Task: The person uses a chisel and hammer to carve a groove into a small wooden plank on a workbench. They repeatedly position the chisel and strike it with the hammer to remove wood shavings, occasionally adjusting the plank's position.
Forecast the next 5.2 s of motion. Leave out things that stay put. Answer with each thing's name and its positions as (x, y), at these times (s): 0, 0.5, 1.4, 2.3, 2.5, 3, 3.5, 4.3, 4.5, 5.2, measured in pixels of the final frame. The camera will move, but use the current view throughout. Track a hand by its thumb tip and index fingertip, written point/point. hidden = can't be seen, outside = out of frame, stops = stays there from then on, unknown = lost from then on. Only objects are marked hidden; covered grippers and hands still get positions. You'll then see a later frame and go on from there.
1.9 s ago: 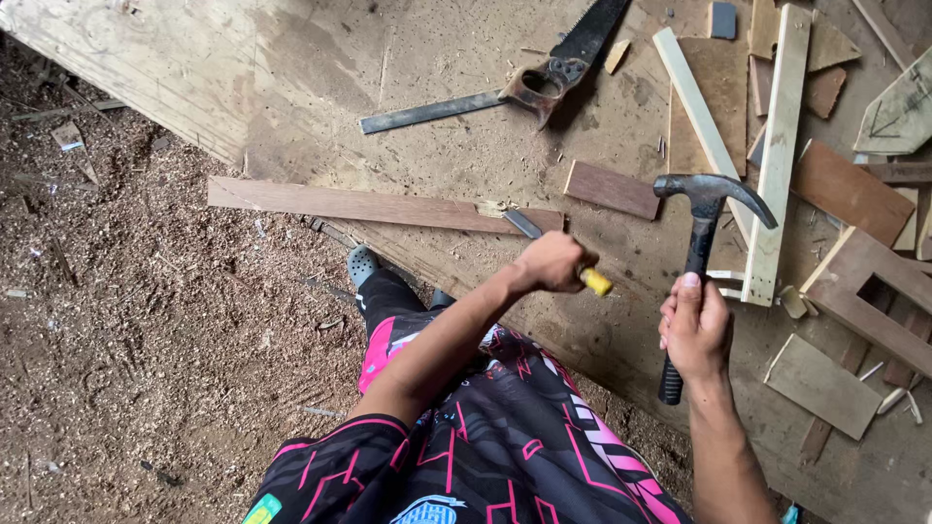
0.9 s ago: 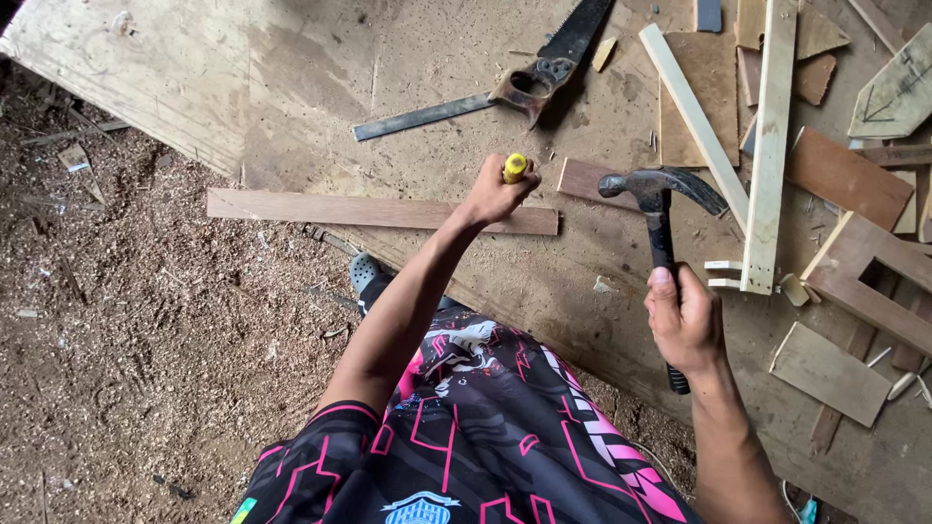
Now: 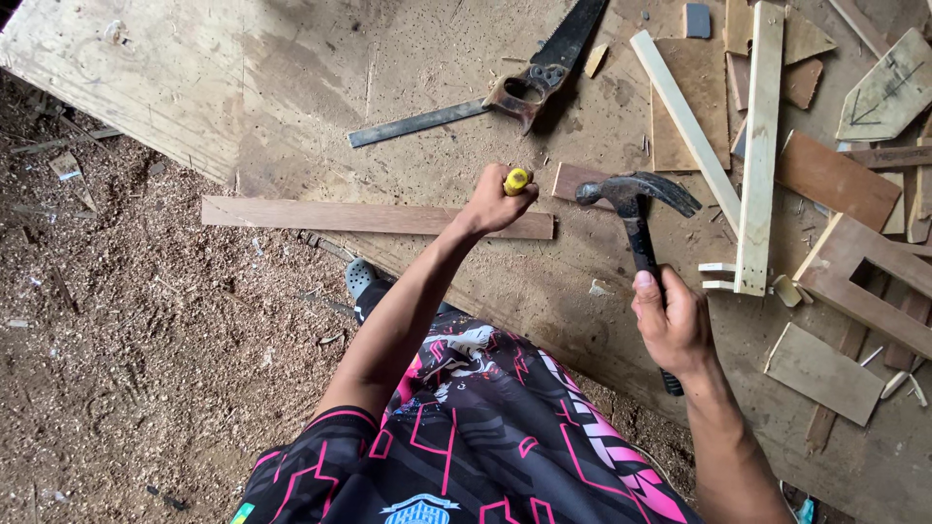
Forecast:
yellow-handled chisel: (513, 185) (522, 191) (524, 193) (529, 268) (533, 268) (531, 252) (538, 248) (537, 248) (533, 249) (576, 247)
black claw hammer: (642, 250) (645, 240) (600, 255) (658, 295) (641, 297) (653, 240) stops
long narrow reddish wooden plank: (379, 218) (379, 218) (379, 218) (379, 218) (379, 218) (379, 218) (376, 220) (369, 220) (373, 222) (402, 173)
left hand: (534, 187)/(521, 202) (540, 199)/(533, 206) (544, 200)/(530, 204) (549, 298)/(538, 294) (546, 320)/(559, 295) (523, 275)/(526, 246) (484, 221)/(482, 217) (469, 217)/(466, 209) (459, 201)/(466, 165) (455, 228)/(460, 216)
right hand: (640, 276)/(640, 296) (627, 253)/(629, 262) (602, 260)/(614, 266) (645, 296)/(645, 313) (624, 292)/(632, 301) (538, 291)/(542, 273) (552, 283)/(554, 273) (550, 286)/(548, 290) (545, 287)/(546, 293) (602, 269)/(598, 264)

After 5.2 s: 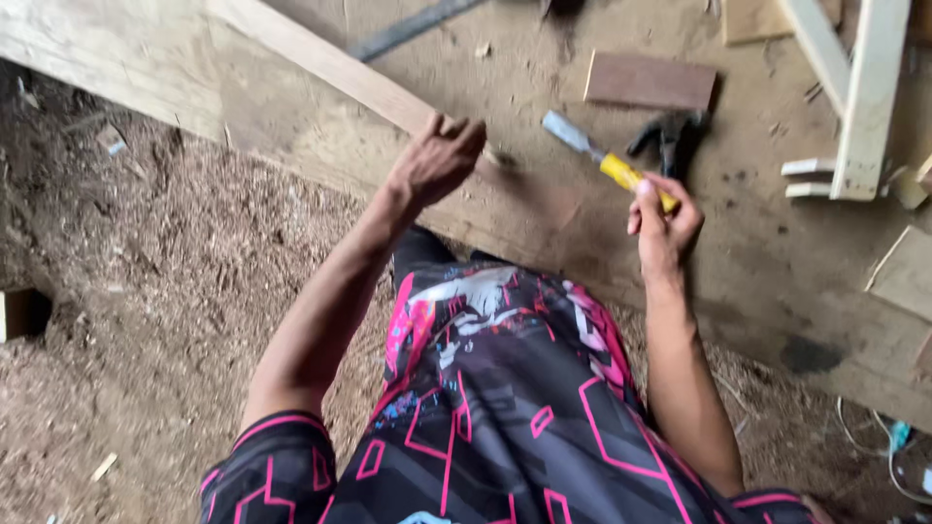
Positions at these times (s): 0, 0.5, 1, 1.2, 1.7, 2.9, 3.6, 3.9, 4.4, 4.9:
yellow-handled chisel: (609, 163) (602, 155) (608, 154) (631, 152) (587, 148) (482, 143) (398, 79) (411, 83) (424, 95) (433, 114)
long narrow reddish wooden plank: (390, 102) (482, 64) (526, 30) (542, 68) (546, 48) (535, 60) (547, 45) (532, 46) (510, 54) (513, 62)
left hand: (464, 158)/(469, 142) (458, 144)/(490, 135) (445, 141)/(436, 104) (447, 159)/(447, 114) (454, 146)/(450, 111) (456, 176)/(451, 145) (411, 81)/(411, 59) (430, 90)/(419, 56) (450, 107)/(432, 70) (458, 122)/(456, 96)
right hand: (641, 187)/(638, 180) (640, 175)/(635, 169) (647, 177)/(644, 170) (677, 179)/(673, 170) (622, 165)/(625, 152) (480, 156)/(488, 127) (500, 158)/(495, 148) (451, 135)/(444, 110) (432, 137)/(416, 113) (427, 137)/(420, 110)

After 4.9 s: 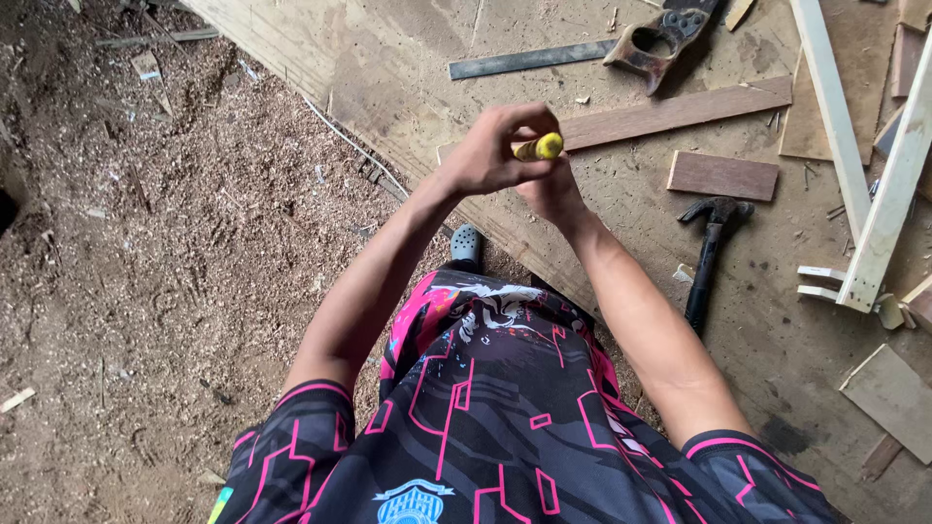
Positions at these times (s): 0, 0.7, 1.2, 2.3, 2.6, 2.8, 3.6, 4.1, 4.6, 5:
yellow-handled chisel: (533, 148) (529, 131) (524, 131) (513, 138) (514, 142) (508, 137) (512, 130) (519, 139) (477, 118) (455, 109)
black claw hammer: (708, 259) (708, 259) (708, 259) (708, 259) (714, 255) (719, 250) (641, 202) (673, 201) (636, 192) (606, 189)
left hand: (554, 162)/(558, 139) (563, 123)/(537, 140) (556, 123)/(531, 141) (546, 135)/(513, 156) (546, 134)/(515, 158) (542, 130)/(517, 154) (545, 124)/(527, 147) (550, 131)/(527, 156) (500, 86)/(483, 113) (459, 64)/(446, 91)
right hand: (501, 164)/(504, 138) (501, 183)/(516, 190) (501, 181)/(511, 186) (656, 219)/(698, 217) (691, 244)/(710, 249) (711, 236)/(709, 243) (628, 170)/(635, 176) (678, 178)/(673, 175) (629, 171)/(633, 197) (594, 172)/(594, 192)

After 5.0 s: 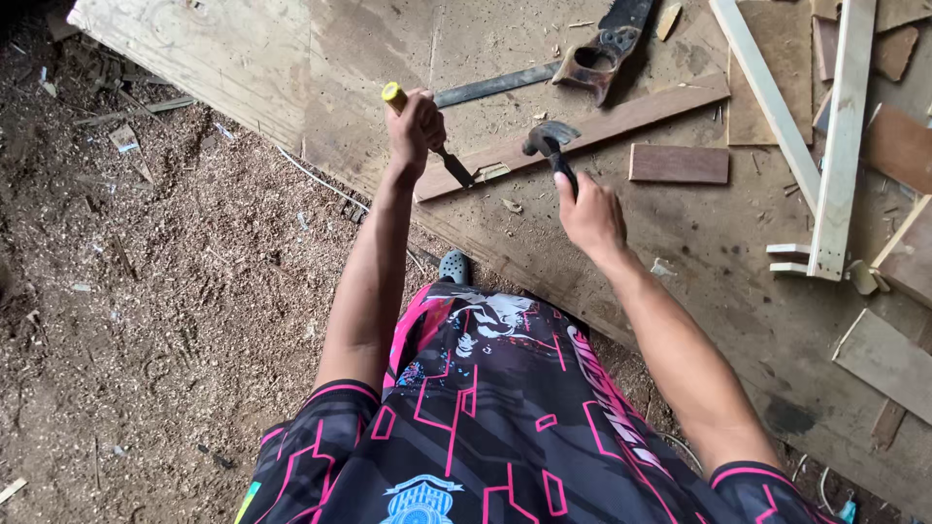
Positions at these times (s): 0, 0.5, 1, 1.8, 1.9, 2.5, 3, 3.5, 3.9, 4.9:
yellow-handled chisel: (428, 135) (402, 198) (421, 194) (480, 145) (482, 141) (491, 138) (490, 138) (493, 140) (499, 139) (458, 137)
black claw hammer: (571, 186) (566, 185) (569, 177) (595, 156) (617, 133) (563, 152) (559, 163) (621, 115) (669, 105) (576, 164)
left hand: (427, 95)/(418, 120) (369, 182)/(381, 197) (420, 183)/(424, 204) (506, 129)/(492, 159) (507, 129)/(494, 159) (519, 129)/(504, 150) (517, 126)/(511, 139) (521, 130)/(504, 149) (521, 135)/(506, 149) (476, 111)/(457, 131)
right hand: (563, 180)/(566, 199) (558, 177)/(565, 191) (562, 174)/(563, 191) (588, 160)/(582, 183) (608, 160)/(604, 177) (580, 145)/(593, 178) (563, 171)/(582, 182) (635, 150)/(633, 179) (629, 153)/(621, 170) (553, 152)/(562, 170)

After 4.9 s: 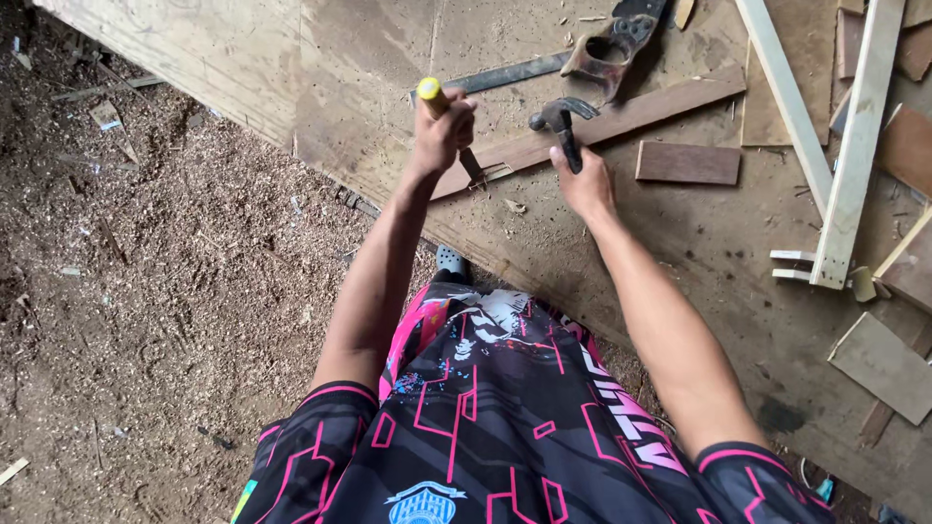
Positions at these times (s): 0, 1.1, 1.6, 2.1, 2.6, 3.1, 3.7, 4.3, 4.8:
yellow-handled chisel: (453, 132) (458, 230) (486, 148) (499, 145) (500, 139) (502, 131) (510, 137) (457, 105) (455, 124)
black claw hammer: (575, 163) (567, 178) (566, 172) (565, 172) (583, 163) (604, 166) (769, 125) (593, 190) (572, 193)
left hand: (472, 106)/(452, 126) (485, 233)/(474, 242) (510, 160)/(489, 158) (517, 159)/(498, 159) (519, 150)/(507, 150) (524, 148)/(510, 152) (528, 147)/(511, 150) (460, 55)/(451, 80) (452, 67)/(449, 94)
right hand: (551, 147)/(560, 165) (547, 153)/(554, 174) (546, 146)/(551, 166) (545, 150)/(550, 169) (579, 142)/(572, 163) (584, 163)/(611, 180) (699, 140)/(682, 176) (576, 167)/(576, 186) (570, 158)/(560, 169)

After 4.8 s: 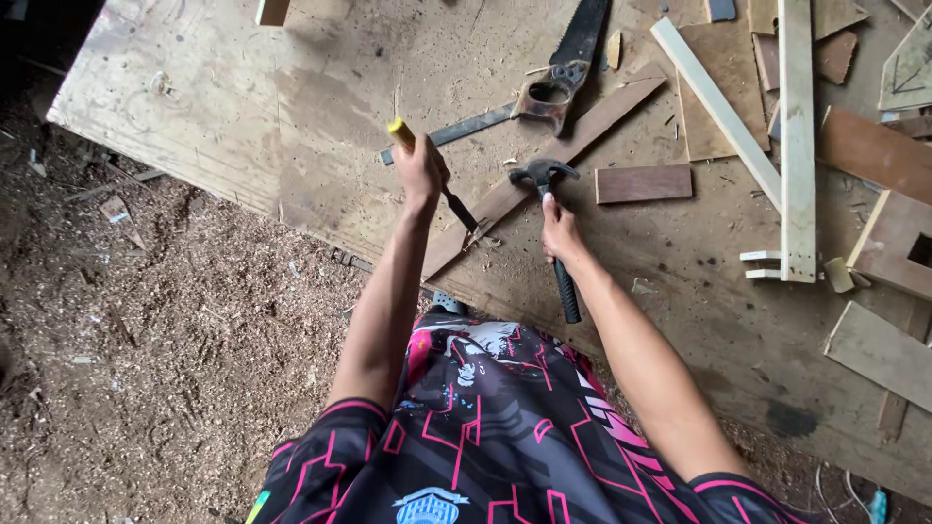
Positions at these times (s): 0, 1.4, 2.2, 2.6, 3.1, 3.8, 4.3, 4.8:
yellow-handled chisel: (434, 178) (493, 193) (438, 171) (477, 195) (434, 212) (454, 197) (455, 180) (476, 182)
black claw hammer: (553, 226) (594, 203) (549, 225) (540, 231) (543, 226) (537, 225) (537, 226) (549, 211)
left hand: (425, 129)/(425, 153) (517, 192)/(502, 199) (432, 127)/(435, 148) (484, 177)/(484, 182) (422, 178)/(432, 200) (471, 195)/(459, 211) (474, 174)/(469, 185) (492, 188)/(486, 196)
right hand: (546, 194)/(539, 206) (585, 207)/(585, 204) (535, 188)/(538, 221) (526, 197)/(525, 223) (527, 187)/(527, 215) (529, 191)/(527, 209) (529, 194)/(523, 218) (536, 179)/(533, 209)

